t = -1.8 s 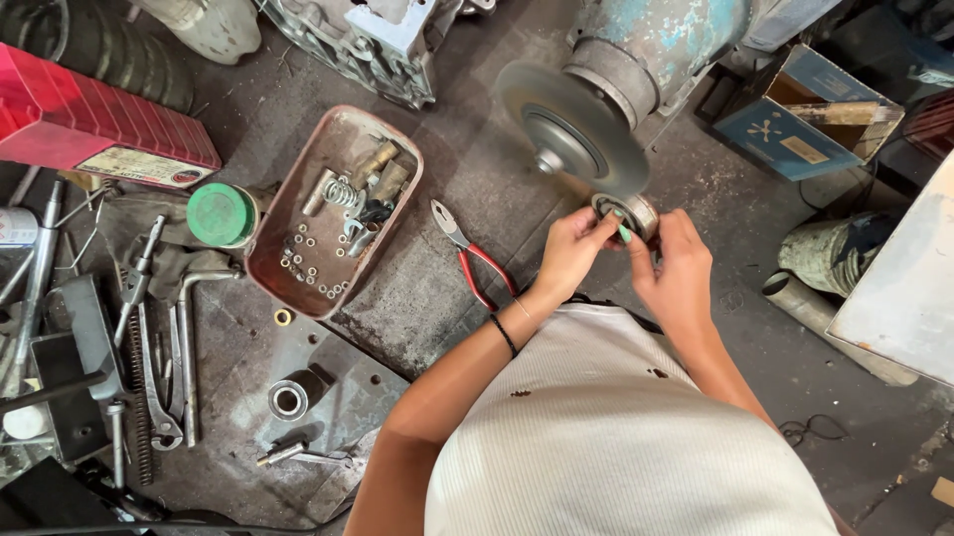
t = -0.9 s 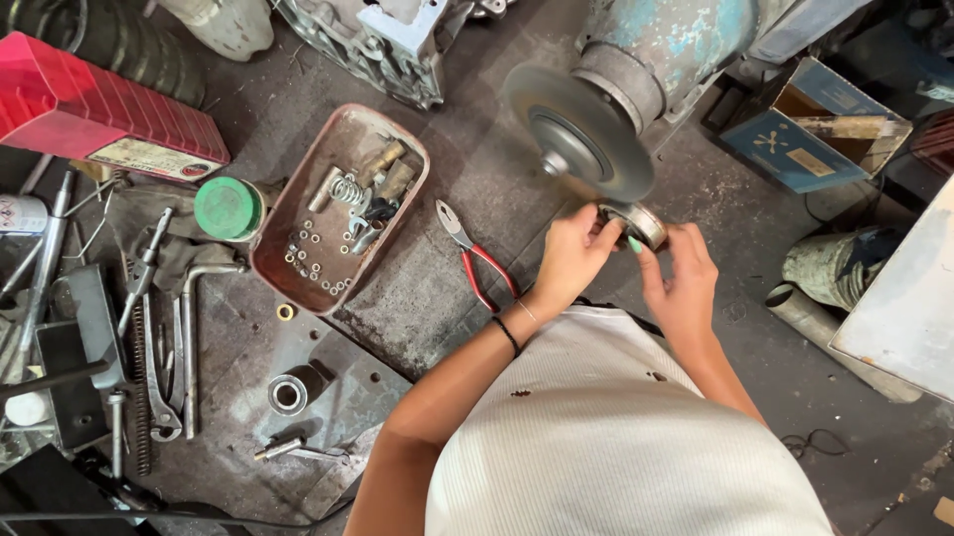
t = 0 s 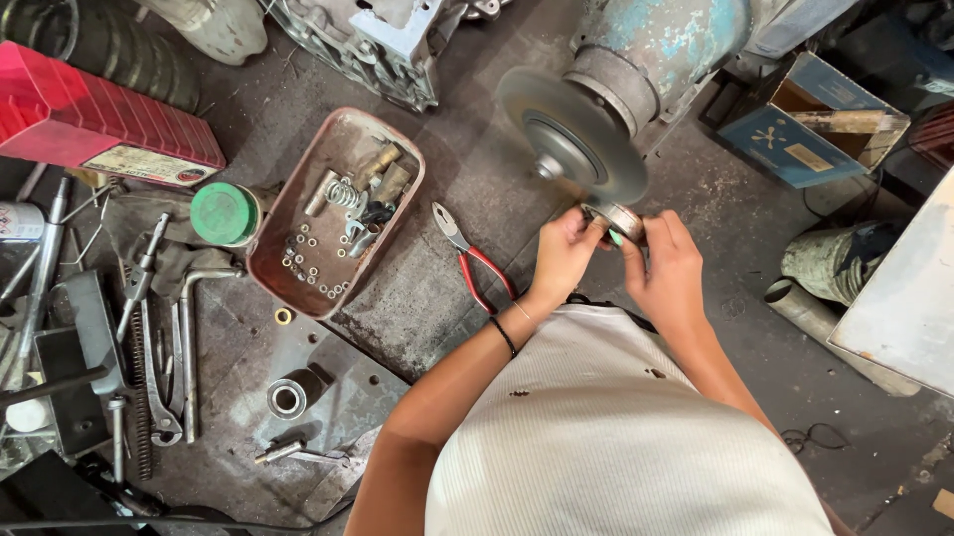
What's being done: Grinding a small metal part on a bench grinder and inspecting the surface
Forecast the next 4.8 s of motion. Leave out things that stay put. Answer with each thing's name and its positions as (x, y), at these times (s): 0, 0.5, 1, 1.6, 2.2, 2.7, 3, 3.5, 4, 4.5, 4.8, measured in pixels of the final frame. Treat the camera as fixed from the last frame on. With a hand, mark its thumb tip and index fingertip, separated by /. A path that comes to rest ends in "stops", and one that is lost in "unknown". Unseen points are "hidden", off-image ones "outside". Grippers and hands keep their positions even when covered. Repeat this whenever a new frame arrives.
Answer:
right hand: (620, 236)/(639, 238) (624, 244)/(639, 245) (631, 239)/(646, 248) (624, 238)/(645, 252) (634, 237)/(653, 255) (622, 236)/(645, 250) (621, 240)/(646, 249) (638, 244)/(653, 246) (628, 238)/(644, 240) (636, 238)/(653, 238) (629, 235)/(645, 228)

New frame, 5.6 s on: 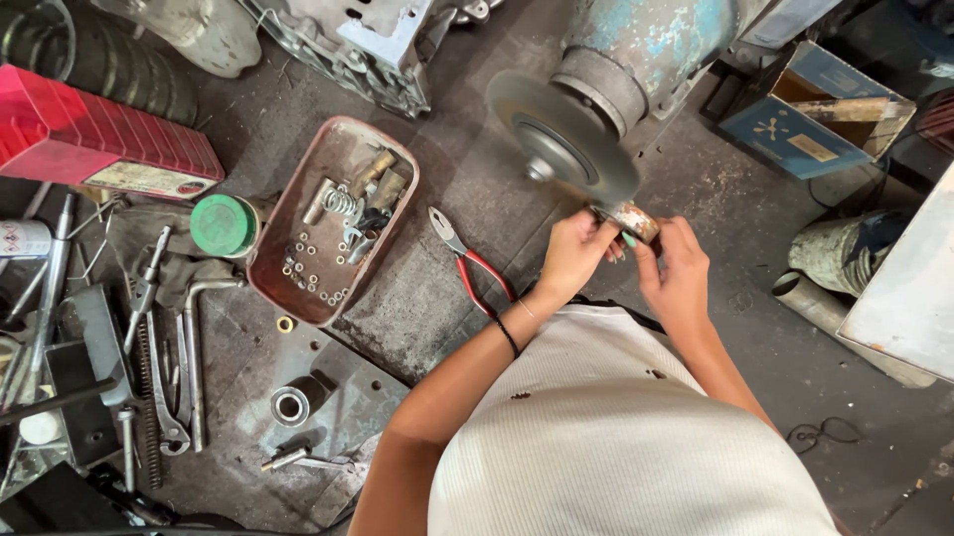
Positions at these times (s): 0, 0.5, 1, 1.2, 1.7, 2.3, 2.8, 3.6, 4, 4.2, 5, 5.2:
round metal bearing ring: (625, 219) (620, 220) (617, 220) (615, 219) (623, 230) (619, 241) (624, 222) (623, 220) (620, 220) (618, 220) stops
left hand: (619, 218)/(619, 237) (616, 221)/(618, 237) (614, 220)/(618, 234) (614, 222)/(618, 236) (618, 229)/(619, 242) (615, 245)/(617, 257) (615, 221)/(609, 249) (617, 220)/(609, 247) (615, 220)/(608, 247) stops
right hand: (633, 235)/(645, 235) (630, 236)/(646, 241) (628, 239)/(646, 236) (628, 240)/(645, 235) (625, 249)/(644, 232) (628, 261)/(642, 261) (634, 243)/(648, 254) (634, 240)/(648, 254) (628, 240)/(648, 255) (624, 239)/(647, 253) (616, 237)/(645, 249) (617, 236)/(645, 250)

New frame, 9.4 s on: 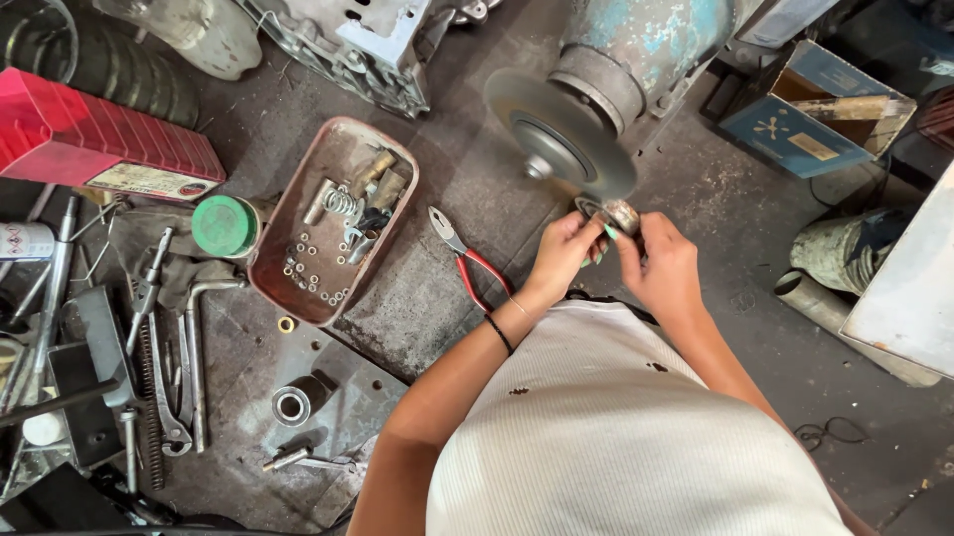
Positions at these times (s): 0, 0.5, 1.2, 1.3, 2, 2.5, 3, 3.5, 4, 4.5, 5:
round metal bearing ring: (608, 216) (604, 212) (613, 230) (617, 236) (620, 218) (616, 216) (613, 218) (618, 220) (617, 215) (620, 214) (610, 221)
left hand: (604, 216)/(607, 234) (603, 214)/(606, 230) (607, 237)/(600, 234) (607, 248)/(601, 225) (615, 239)/(603, 249) stops
right hand: (614, 233)/(637, 243) (608, 230)/(635, 242) (630, 248)/(645, 245) (637, 248)/(649, 245) (646, 206)/(632, 200) (641, 202)/(629, 197) (634, 205)/(627, 196) (639, 208)/(636, 198) (639, 205)/(632, 197) (639, 203)/(632, 195) (629, 208)/(627, 198)

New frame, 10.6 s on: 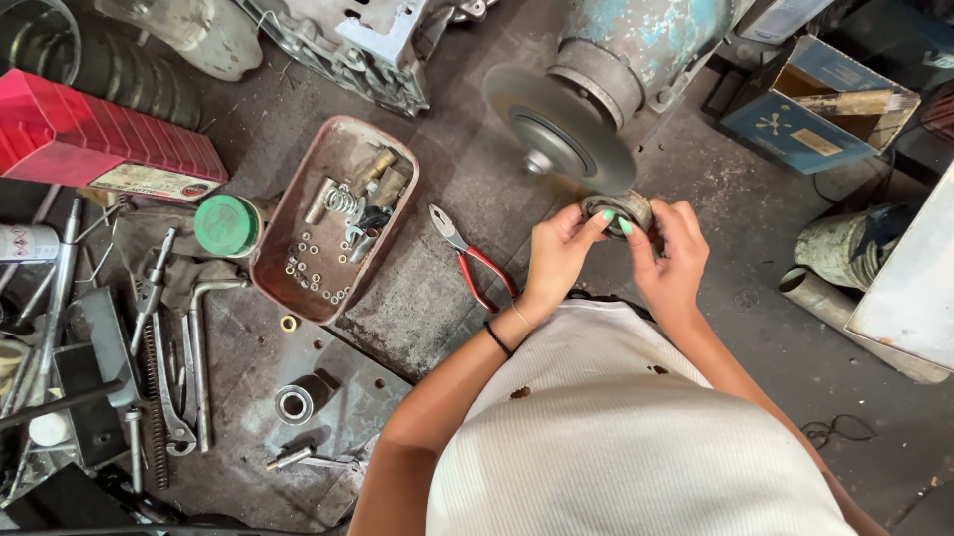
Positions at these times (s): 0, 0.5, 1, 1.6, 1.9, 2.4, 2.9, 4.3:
right hand: (630, 220)/(641, 206) (617, 217)/(632, 203) (619, 226)/(638, 209) (616, 221)/(632, 207) (609, 220)/(626, 205) (609, 219)/(628, 205) (612, 234)/(630, 231) (607, 232)/(626, 225)

